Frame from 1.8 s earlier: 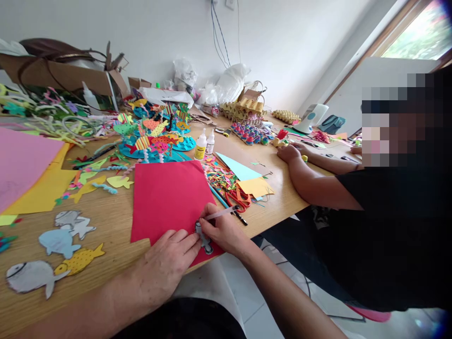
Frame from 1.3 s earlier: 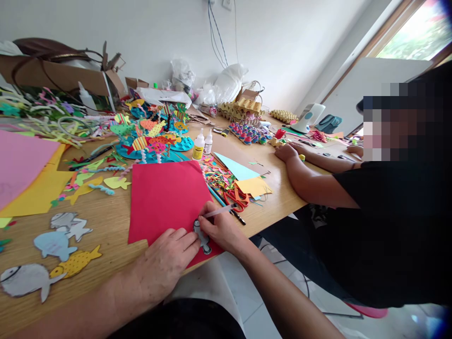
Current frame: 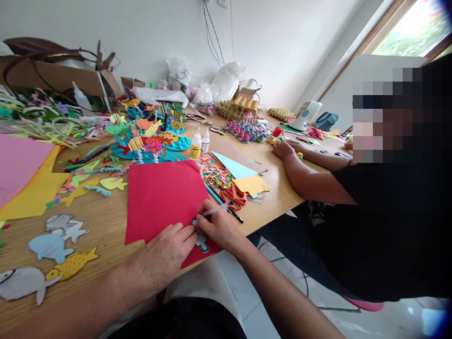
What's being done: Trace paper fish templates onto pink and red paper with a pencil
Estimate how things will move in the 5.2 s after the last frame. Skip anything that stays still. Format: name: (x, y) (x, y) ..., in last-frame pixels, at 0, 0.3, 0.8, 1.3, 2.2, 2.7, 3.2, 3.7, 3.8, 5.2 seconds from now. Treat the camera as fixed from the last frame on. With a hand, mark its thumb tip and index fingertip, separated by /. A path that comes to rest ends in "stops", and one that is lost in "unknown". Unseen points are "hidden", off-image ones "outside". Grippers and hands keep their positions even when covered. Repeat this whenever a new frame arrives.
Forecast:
clear ballpoint pen with black end: (215, 209) (216, 209) (216, 210) (216, 208) (218, 207) (218, 208) (221, 212) (224, 216) (224, 216) (228, 225)
right hand: (200, 218)/(201, 220) (201, 217)/(202, 220) (200, 218)/(202, 220) (201, 216)/(202, 219) (202, 216)/(202, 218) (202, 217)/(203, 220) (204, 219)/(206, 222) (206, 223)/(208, 226) (206, 223)/(208, 226) (209, 228)/(210, 232)

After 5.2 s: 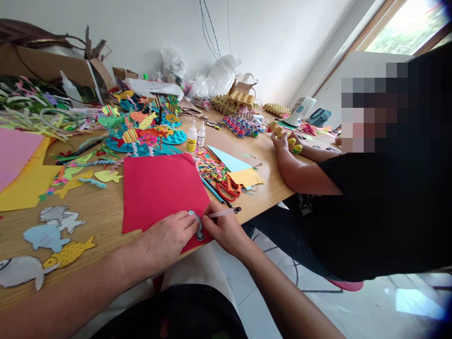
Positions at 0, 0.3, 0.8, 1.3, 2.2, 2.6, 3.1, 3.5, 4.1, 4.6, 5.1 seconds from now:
clear ballpoint pen with black end: (222, 214) (224, 215) (226, 219) (226, 222) (227, 225) (227, 226) (228, 224) (227, 226) (228, 226) (226, 227) (228, 229)
left hand: (184, 236)/(198, 228) (185, 234)/(197, 230) (186, 233)/(196, 231) (187, 234)/(195, 233) (187, 235)/(195, 232) (187, 235)/(196, 232) (187, 236)/(197, 232) (187, 236)/(196, 233) (186, 236)/(197, 233) (184, 238)/(195, 234) (184, 240)/(194, 238)
right hand: (204, 217)/(205, 221) (205, 219)/(207, 223) (205, 222)/(206, 226) (206, 225)/(207, 229) (207, 226)/(209, 230) (206, 227)/(207, 231) (207, 227)/(207, 230) (207, 228)/(207, 232) (207, 229)/(209, 234) stops

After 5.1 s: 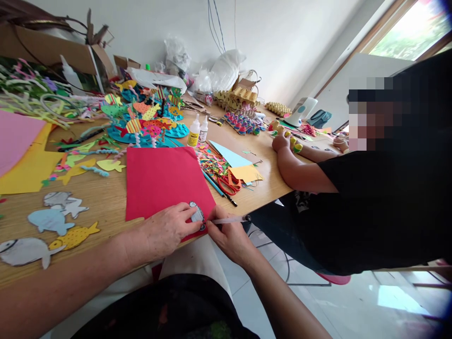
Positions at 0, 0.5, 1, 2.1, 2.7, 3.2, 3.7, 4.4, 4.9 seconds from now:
clear ballpoint pen with black end: (229, 220) (231, 224) (231, 228) (232, 220) (233, 220) (226, 215) (223, 215) stops
left hand: (185, 230)/(195, 228) (187, 229)/(199, 229) (188, 228)/(200, 227) (188, 228)/(198, 228) (192, 220)/(200, 228) (191, 220)/(198, 228) (190, 220)/(198, 228) (186, 218)/(197, 225) (187, 218)/(197, 225)

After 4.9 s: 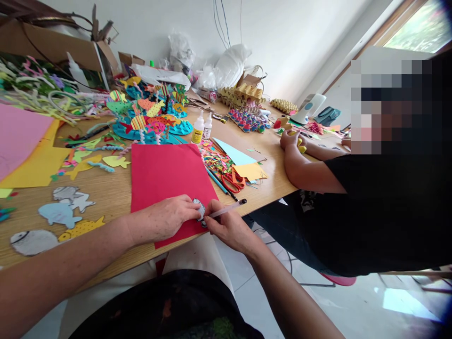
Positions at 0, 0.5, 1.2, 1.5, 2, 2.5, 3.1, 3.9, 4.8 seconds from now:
clear ballpoint pen with black end: (225, 210) (235, 206) (241, 211) (243, 211) (242, 213) (245, 206) (231, 236) (224, 242) (218, 244)
small pale blue paper fish template: (201, 212) (202, 213) (200, 213) (200, 212) (154, 188) (186, 209) (206, 209) (202, 211) (201, 211)
left hand: (190, 215)/(201, 222) (191, 214)/(202, 222) (195, 212)/(202, 211) (196, 211)/(203, 209) (156, 179)/(159, 188) (189, 199)/(192, 207) (203, 202)/(210, 201) (185, 199)/(192, 209) (188, 207)/(199, 212)
right hand: (206, 219)/(208, 222) (212, 215)/(215, 217) (218, 204)/(216, 206) (219, 202)/(218, 204) (218, 205)/(217, 207) (218, 206)/(217, 209) (211, 223)/(206, 212) (206, 221)/(202, 218) (203, 222)/(201, 219)

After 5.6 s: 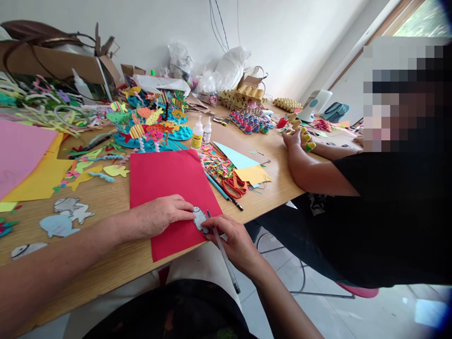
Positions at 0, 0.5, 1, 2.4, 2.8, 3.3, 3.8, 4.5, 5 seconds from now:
clear ballpoint pen with black end: (223, 251) (223, 252) (222, 252) (213, 248) (213, 249) (213, 250) (212, 252) (216, 249) (219, 246)
right hand: (207, 232)/(202, 228) (206, 232)/(202, 227) (207, 231)/(201, 227) (199, 233)/(198, 222) (198, 234)/(198, 223) (198, 235)/(197, 223) (198, 235)/(197, 223) (199, 234)/(197, 223) (202, 235)/(200, 222)

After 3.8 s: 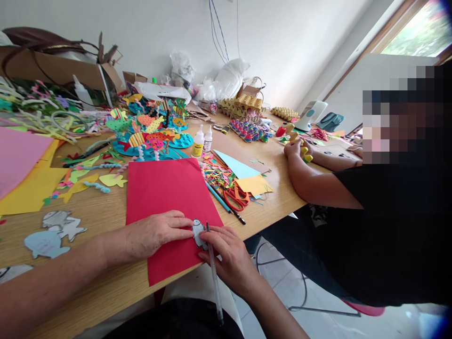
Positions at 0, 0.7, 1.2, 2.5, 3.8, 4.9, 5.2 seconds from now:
clear ballpoint pen with black end: (214, 273) (218, 270) (221, 265) (221, 266) (217, 258) stops
left hand: (180, 237)/(199, 238) (186, 234)/(198, 241) (187, 231)/(199, 241) (185, 229)/(200, 239) (180, 231)/(199, 240) stops
right hand: (198, 253)/(198, 240) (200, 252)/(197, 239) (203, 253)/(200, 238) (204, 251)/(200, 239) (202, 248)/(199, 230) stops

